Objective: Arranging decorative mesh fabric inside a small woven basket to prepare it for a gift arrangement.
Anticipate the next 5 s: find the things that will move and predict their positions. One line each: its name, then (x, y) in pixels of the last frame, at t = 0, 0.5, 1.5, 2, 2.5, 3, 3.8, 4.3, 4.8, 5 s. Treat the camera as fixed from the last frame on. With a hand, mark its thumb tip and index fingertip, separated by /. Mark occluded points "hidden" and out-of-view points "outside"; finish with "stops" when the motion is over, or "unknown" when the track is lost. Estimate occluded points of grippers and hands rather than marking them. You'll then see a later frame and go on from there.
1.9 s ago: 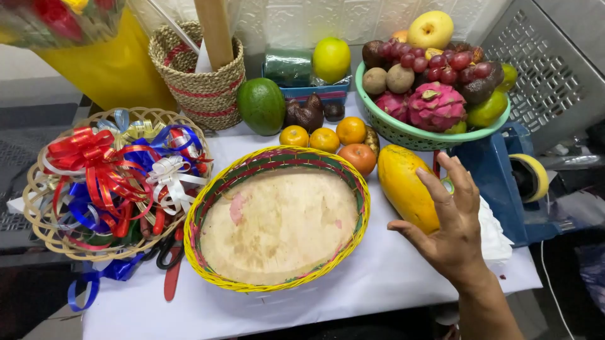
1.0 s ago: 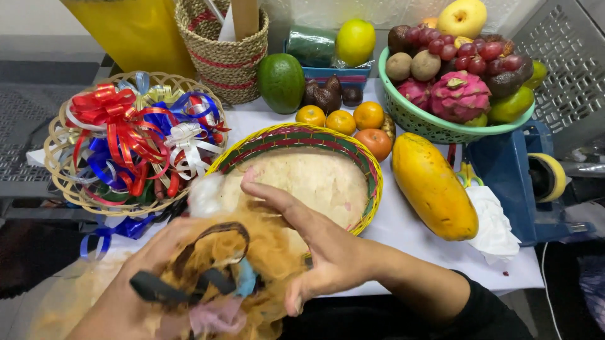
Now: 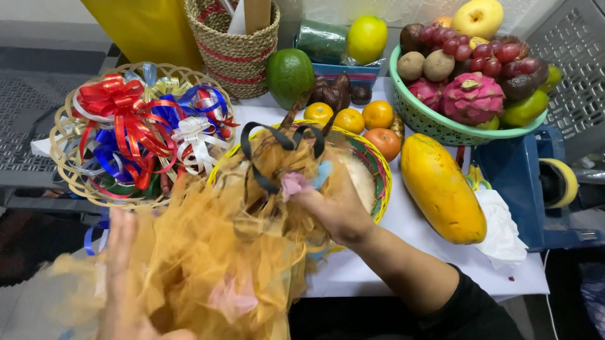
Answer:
orange mesh fabric bundle: (236, 246) (247, 265) (252, 251) (242, 230) (210, 235) (294, 204) (294, 201) (282, 209) (286, 204) (281, 202)
left hand: (180, 323)/(121, 217) (240, 201)/(233, 190) (228, 201)/(238, 144) unknown
right hand: (286, 190)/(289, 153) (258, 245)/(251, 202) (276, 254)/(257, 191) (287, 199)/(285, 163) (295, 276)/(261, 224) (344, 191)/(348, 176) (332, 212)/(317, 161) (330, 212)/(315, 148) (296, 216)/(279, 158) (287, 202)/(286, 160)

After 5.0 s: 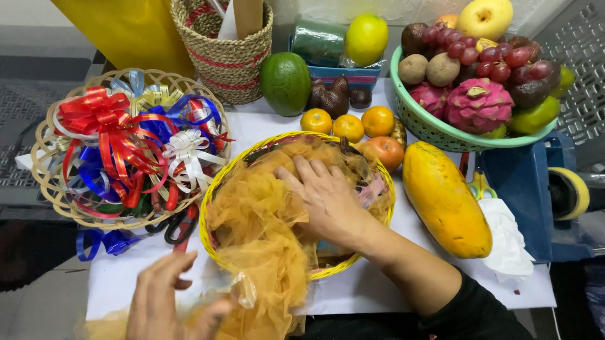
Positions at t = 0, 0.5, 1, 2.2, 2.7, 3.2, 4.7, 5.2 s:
orange mesh fabric bundle: (274, 217) (270, 217) (269, 213) (260, 216) (259, 217) (235, 244) (267, 216) (269, 213)
left hand: (232, 307)/(196, 250) (243, 285)/(229, 261) (250, 242)/(246, 231) unknown
right hand: (281, 217)/(279, 173) (285, 209)/(283, 170) (287, 244)/(263, 197) (286, 202)/(285, 176) (283, 201)/(284, 172) (284, 200)/(283, 173) (293, 219)/(257, 194) (300, 216)/(260, 193)

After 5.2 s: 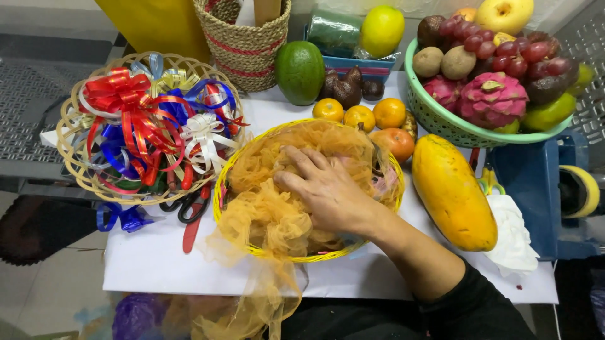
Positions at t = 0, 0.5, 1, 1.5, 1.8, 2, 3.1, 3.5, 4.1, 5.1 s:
orange mesh fabric bundle: (284, 198) (286, 198) (291, 194) (303, 181) (299, 181) (297, 186) (297, 193) (300, 193) (301, 192) (299, 188)
right hand: (313, 203)/(275, 178) (314, 217)/(278, 179) (307, 230)/(271, 188) (291, 261)/(293, 245) (288, 240)/(290, 232) (287, 231)/(288, 229) (312, 227)/(273, 172) (313, 236)/(277, 175) (311, 187)/(314, 143) (285, 225)/(274, 164)

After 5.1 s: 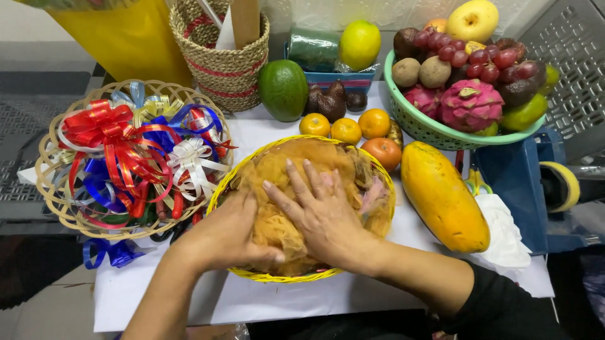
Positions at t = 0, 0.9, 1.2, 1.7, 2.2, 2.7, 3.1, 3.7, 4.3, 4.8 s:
blue ribbon bow: (111, 253) (111, 253) (111, 253) (111, 253) (111, 253) (111, 253) (111, 253) (111, 253) (113, 249) (62, 269)
left hand: (286, 255)/(257, 196) (262, 255)/(254, 196) (261, 257)/(251, 197) (245, 240)/(240, 192) (240, 253)/(246, 222) (219, 262)/(210, 218) (97, 213)/(88, 214) (91, 220)/(67, 204) (132, 243)/(118, 236) (60, 286)/(34, 267)
right hand: (282, 246)/(267, 186) (317, 176)/(331, 176) (321, 181)/(334, 143) (266, 206)/(253, 180) (266, 204)/(254, 178) stops

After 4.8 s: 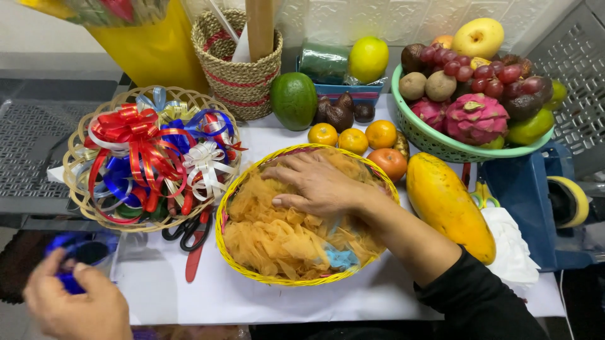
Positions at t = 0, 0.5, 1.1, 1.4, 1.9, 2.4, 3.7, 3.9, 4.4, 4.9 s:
orange mesh fabric bundle: (298, 219) (292, 220) (300, 191) (293, 195) (295, 208) (297, 210) (305, 211) (305, 208) (299, 208) (293, 213)
blue ribbon bow: (80, 257) (136, 119) (161, 139) stops
left hand: (78, 273)/(56, 253) (124, 131)/(77, 96) (296, 196)/(286, 155) (298, 190)/(285, 154) (279, 203)/(273, 157) (296, 259)/(280, 178) (282, 228)/(264, 176) (295, 208)/(280, 156) (304, 208)/(290, 160) (294, 195)/(280, 154)
right hand: (274, 203)/(263, 178) (284, 205)/(273, 164) (313, 194)/(307, 159) (306, 196)/(302, 161) (341, 202)/(332, 158) (332, 241)/(315, 175) (349, 204)/(348, 163) (335, 208)/(344, 165) (316, 171)/(320, 138) (292, 181)/(288, 152)

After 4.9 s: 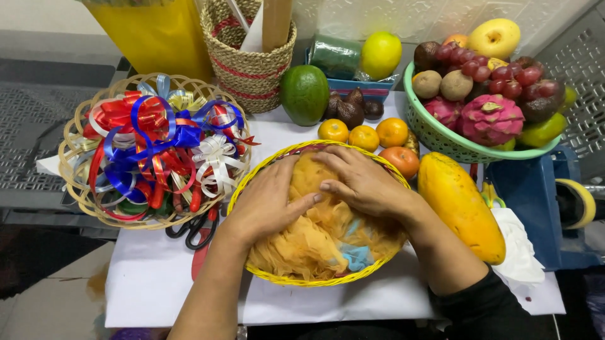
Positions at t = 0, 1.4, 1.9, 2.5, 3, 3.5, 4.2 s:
orange mesh fabric bundle: (317, 217) (312, 221) (310, 221) (331, 218) stops
smaller orange mesh fabric piece: hidden hidden hidden (332, 276) (464, 150) (520, 132) (326, 230)
right hand: (317, 184)/(310, 154) (319, 253)/(302, 181) (317, 250)/(299, 181) (383, 337)/(351, 227) (438, 188)/(444, 150) (457, 195)/(457, 154) (358, 224)/(330, 201)

